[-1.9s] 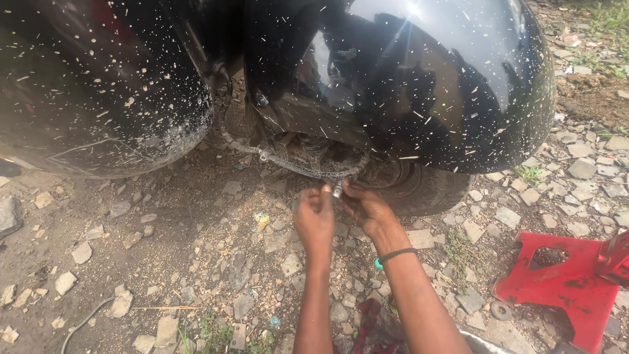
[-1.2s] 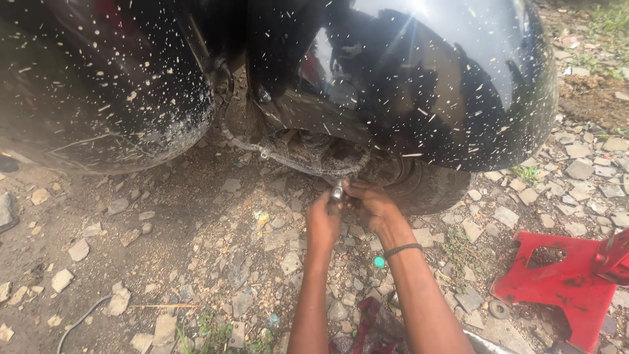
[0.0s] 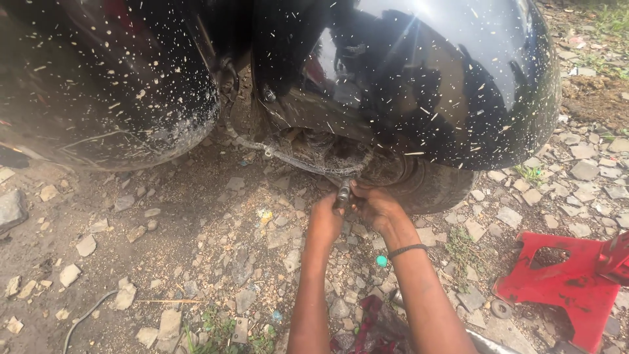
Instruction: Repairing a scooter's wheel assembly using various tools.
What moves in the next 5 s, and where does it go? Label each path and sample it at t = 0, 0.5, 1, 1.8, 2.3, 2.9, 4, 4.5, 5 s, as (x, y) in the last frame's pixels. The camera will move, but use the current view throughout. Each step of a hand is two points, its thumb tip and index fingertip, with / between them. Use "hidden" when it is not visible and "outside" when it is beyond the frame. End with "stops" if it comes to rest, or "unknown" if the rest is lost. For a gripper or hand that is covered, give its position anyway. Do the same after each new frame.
short chrome socket: (343, 196) (345, 189) (341, 186) (341, 186) (339, 187) (342, 184) (342, 183) (338, 181) (338, 179)
left hand: (338, 209)/(338, 196) (340, 220)/(347, 213) (335, 185)/(343, 186) (334, 181)/(341, 194) (331, 183)/(340, 182) (336, 183)/(337, 184) (335, 181)/(333, 188) (325, 178)/(344, 194) (329, 177)/(341, 185)
right hand: (353, 183)/(350, 184) (355, 182)/(354, 183) (354, 181)/(347, 189) (347, 184)/(342, 184) stops

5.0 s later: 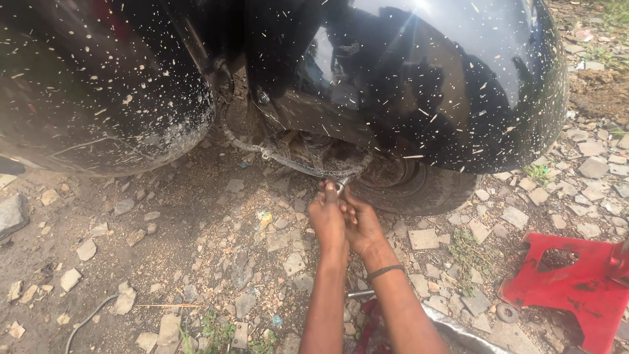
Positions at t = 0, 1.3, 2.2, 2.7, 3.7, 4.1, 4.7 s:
short chrome socket: (340, 187) (342, 192) (343, 203) (337, 206) (337, 206) (325, 219) (303, 242)
left hand: (330, 185)/(343, 193) (329, 185)/(341, 190) (327, 183)/(342, 198) (328, 186)/(327, 186) (323, 195)/(351, 212) (319, 213)/(332, 213) (298, 232)/(309, 223)
right hand: (350, 194)/(342, 194) (350, 185)/(341, 187) (343, 191)/(341, 195) (342, 183)/(327, 182) (355, 187)/(340, 193) (351, 188)/(347, 191) (356, 184)/(335, 188)

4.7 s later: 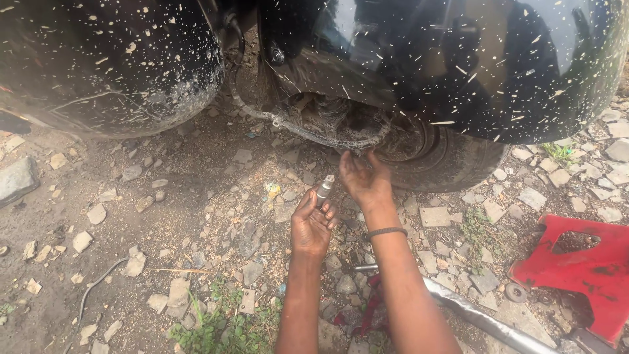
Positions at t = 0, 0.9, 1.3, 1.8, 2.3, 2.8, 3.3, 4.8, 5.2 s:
short chrome socket: (323, 192) (304, 209) (336, 235) (345, 247) (340, 245) stops
thin steel rod: (367, 267) (367, 267) (367, 267) (367, 267) (367, 267) (367, 267) (367, 267) (411, 154) (400, 161)
left hand: (314, 193)/(324, 185) (294, 205)/(304, 204) (338, 229)/(340, 230) (343, 239)/(341, 246) (374, 153)/(353, 143) (377, 153)/(373, 149) (375, 154)/(369, 154) (413, 174)/(418, 180) (406, 180)/(411, 189)
right hand: (371, 151)/(349, 155) (373, 145)/(344, 148) (372, 145)/(348, 142) (379, 156)/(371, 156) (381, 155)/(376, 147) (379, 159)/(389, 145) (374, 162)/(395, 144) (438, 159)/(432, 151) (436, 166)/(429, 159)

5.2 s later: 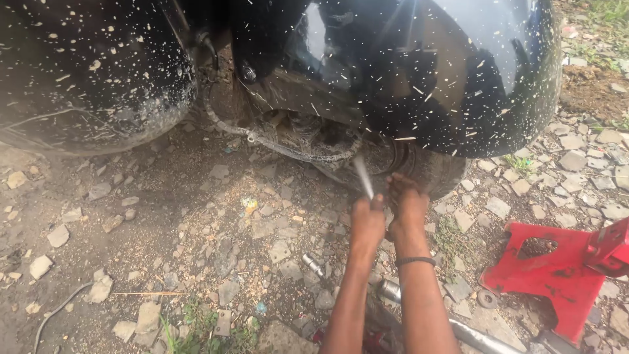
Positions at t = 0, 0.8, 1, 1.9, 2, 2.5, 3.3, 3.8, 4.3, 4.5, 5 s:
short chrome socket: (313, 265) (313, 265) (313, 265) (313, 265) (313, 265) (313, 265) (313, 265) (312, 265) (278, 254) stops
thin steel rod: (365, 180) (352, 186) (355, 202) (359, 212) (289, 180) (267, 245) (269, 263) (237, 290) stops
metal washer: hidden hidden hidden hidden hidden hidden (343, 213) (327, 235) (297, 253) (295, 254) (302, 230)
left hand: (372, 197)/(378, 206) (367, 209)/(368, 211) (359, 224)/(350, 216) (333, 208)/(328, 214) (303, 199)/(301, 201) (273, 251)/(273, 257) (265, 261)/(257, 250) (299, 271)/(315, 262) (274, 260)/(276, 252) (268, 268)/(274, 251) (269, 274)/(272, 263)
right hand: (402, 182)/(396, 176) (399, 187)/(394, 180) (401, 185)/(396, 178) (401, 184)/(398, 177) (400, 183)/(394, 175) (333, 172)/(328, 164) (351, 201)/(341, 190) (319, 222)/(318, 226) (288, 243)/(290, 247) (285, 243)/(287, 246) (296, 232)/(300, 236)

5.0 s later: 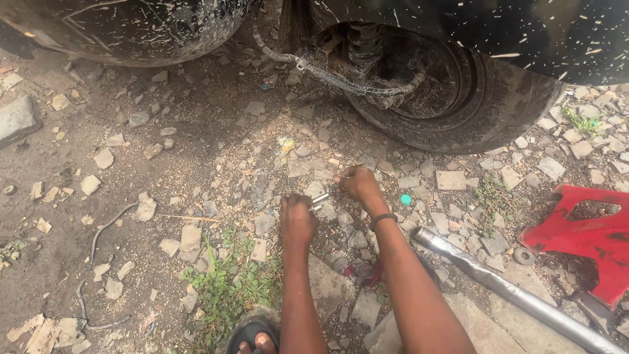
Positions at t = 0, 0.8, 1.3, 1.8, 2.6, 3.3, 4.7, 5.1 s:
short chrome socket: (319, 199) hidden hidden hidden hidden (322, 217) stops
thin steel rod: (316, 208) (316, 208) (316, 208) (316, 208) hidden hidden (286, 212) (283, 225)
metal washer: (341, 178) (336, 172) (334, 172) (336, 169) (330, 178) (326, 182) hidden hidden
left hand: (307, 216)/(310, 206) (330, 199)/(327, 189) (338, 192)/(335, 184) (330, 192)/(328, 182) (330, 188)/(328, 181) (327, 192)/(324, 182) (270, 224)/(267, 217) (269, 232)/(266, 225)
right hand: (335, 179)/(338, 184) (341, 169)/(336, 162) (336, 165)/(333, 164) (340, 162)/(335, 158) (327, 165)/(322, 164) (326, 170)/(315, 169) (317, 205)/(316, 211) (313, 220)/(309, 219)

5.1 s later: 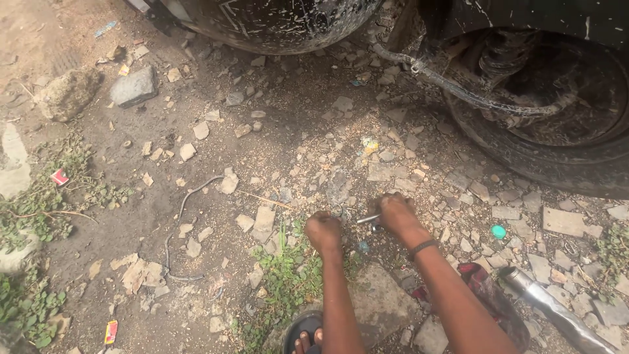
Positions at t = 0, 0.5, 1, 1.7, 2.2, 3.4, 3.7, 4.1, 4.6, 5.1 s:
thin steel rod: (369, 219) (375, 190) (402, 143) (381, 77) (397, 89) (404, 77) (403, 78) (407, 81) (397, 95) hidden
left hand: (331, 221)/(329, 213) (335, 207)/(323, 204) (393, 140)/(390, 132) (360, 86)/(360, 83) (376, 107)/(377, 107) (397, 101)/(401, 94) (388, 94)/(398, 92) (388, 95)/(401, 99) (385, 106)/(397, 116) (371, 135)/(376, 148)
right hand: (377, 220)/(373, 218) (387, 198)/(380, 193) (404, 151)/(402, 134) (442, 127)/(438, 127) (454, 139)/(447, 139) (395, 82)/(395, 90) (393, 83)/(394, 88) (396, 87)/(395, 91) (389, 100)/(392, 107) (379, 128)/(383, 134)

